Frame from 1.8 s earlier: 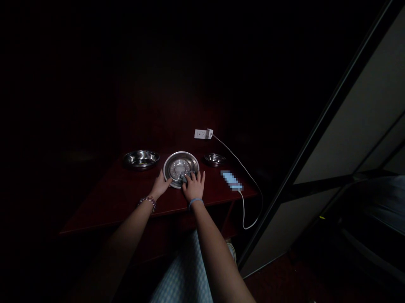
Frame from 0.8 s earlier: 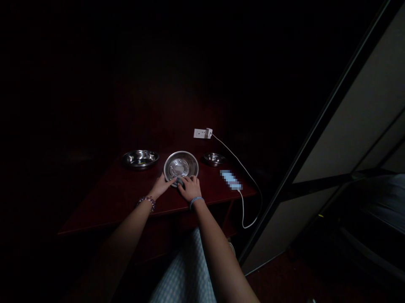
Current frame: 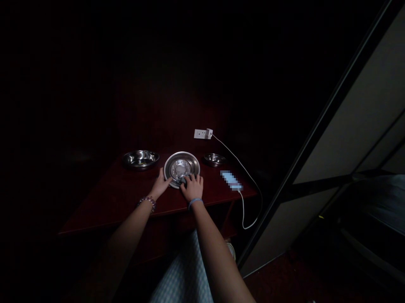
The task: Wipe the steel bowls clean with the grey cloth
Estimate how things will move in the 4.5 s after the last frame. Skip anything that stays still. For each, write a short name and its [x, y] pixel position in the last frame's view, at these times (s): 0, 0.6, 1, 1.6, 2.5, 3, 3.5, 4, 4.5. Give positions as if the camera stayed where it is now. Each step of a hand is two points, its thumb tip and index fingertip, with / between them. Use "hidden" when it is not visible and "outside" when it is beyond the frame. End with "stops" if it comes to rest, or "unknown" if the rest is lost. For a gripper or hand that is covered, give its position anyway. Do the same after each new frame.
grey cloth: [185, 178] [185, 180] [185, 180] [178, 182] [187, 179] [186, 179] [178, 183] stops
right hand: [182, 183]/[184, 177] [182, 183]/[183, 177] [182, 183]/[183, 177] [177, 184]/[176, 179] [184, 184]/[184, 176] [183, 183]/[184, 177] [179, 185]/[180, 180] [176, 185]/[177, 182] [176, 186]/[176, 181]

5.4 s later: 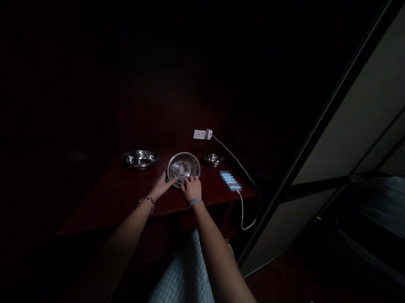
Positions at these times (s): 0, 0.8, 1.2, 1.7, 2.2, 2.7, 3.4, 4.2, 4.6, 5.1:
left hand: [177, 177]/[172, 171] [171, 174]/[172, 175] [169, 173]/[170, 175] [168, 170]/[170, 175] [171, 174]/[170, 174] stops

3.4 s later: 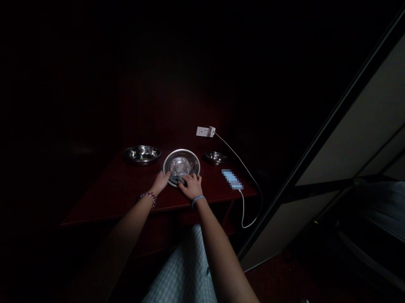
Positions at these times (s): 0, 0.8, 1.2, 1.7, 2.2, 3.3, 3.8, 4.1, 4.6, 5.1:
grey cloth: [178, 180] [189, 175] [185, 179] [180, 180] [188, 176] [185, 183] [180, 180] [182, 179] [186, 177] [188, 177]
right hand: [179, 181]/[179, 179] [188, 180]/[187, 172] [181, 181]/[182, 177] [181, 181]/[182, 179] [187, 181]/[186, 175] [181, 183]/[183, 177] [180, 182]/[181, 176] [179, 182]/[181, 176] [183, 182]/[185, 177] [186, 181]/[186, 174]

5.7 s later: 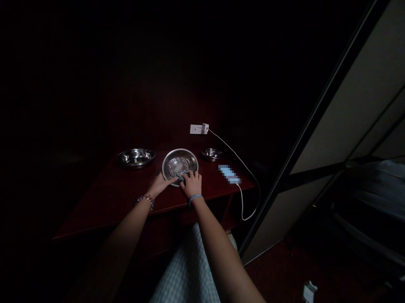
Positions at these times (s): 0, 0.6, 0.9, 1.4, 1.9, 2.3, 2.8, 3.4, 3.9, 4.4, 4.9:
grey cloth: [183, 178] [179, 178] [178, 179] [176, 181] [174, 181] [175, 180] [177, 179] [180, 178] [181, 182] [186, 179] [190, 177]
left hand: [177, 178]/[171, 168] [171, 174]/[167, 167] stops
right hand: [181, 181]/[181, 175] [178, 180]/[179, 176] [178, 181]/[178, 177] [177, 183]/[176, 178] [173, 187]/[176, 176] [172, 185]/[177, 178] [176, 179]/[177, 179] [185, 172]/[185, 174] [184, 173]/[185, 176] unknown

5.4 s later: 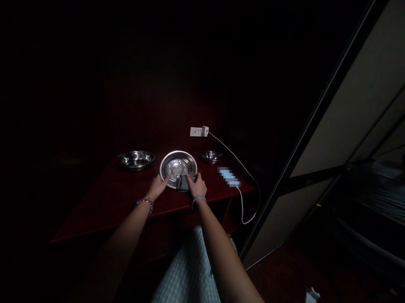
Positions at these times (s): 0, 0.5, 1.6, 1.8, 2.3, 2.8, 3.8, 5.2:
grey cloth: [184, 183] [180, 180] [175, 185] [177, 184] [180, 181] stops
right hand: [188, 174]/[192, 176] [182, 181]/[187, 170] [172, 188]/[171, 179] [176, 184]/[175, 182] [177, 184]/[176, 178] [175, 185]/[175, 179] [180, 183]/[184, 173] [179, 183]/[185, 173]

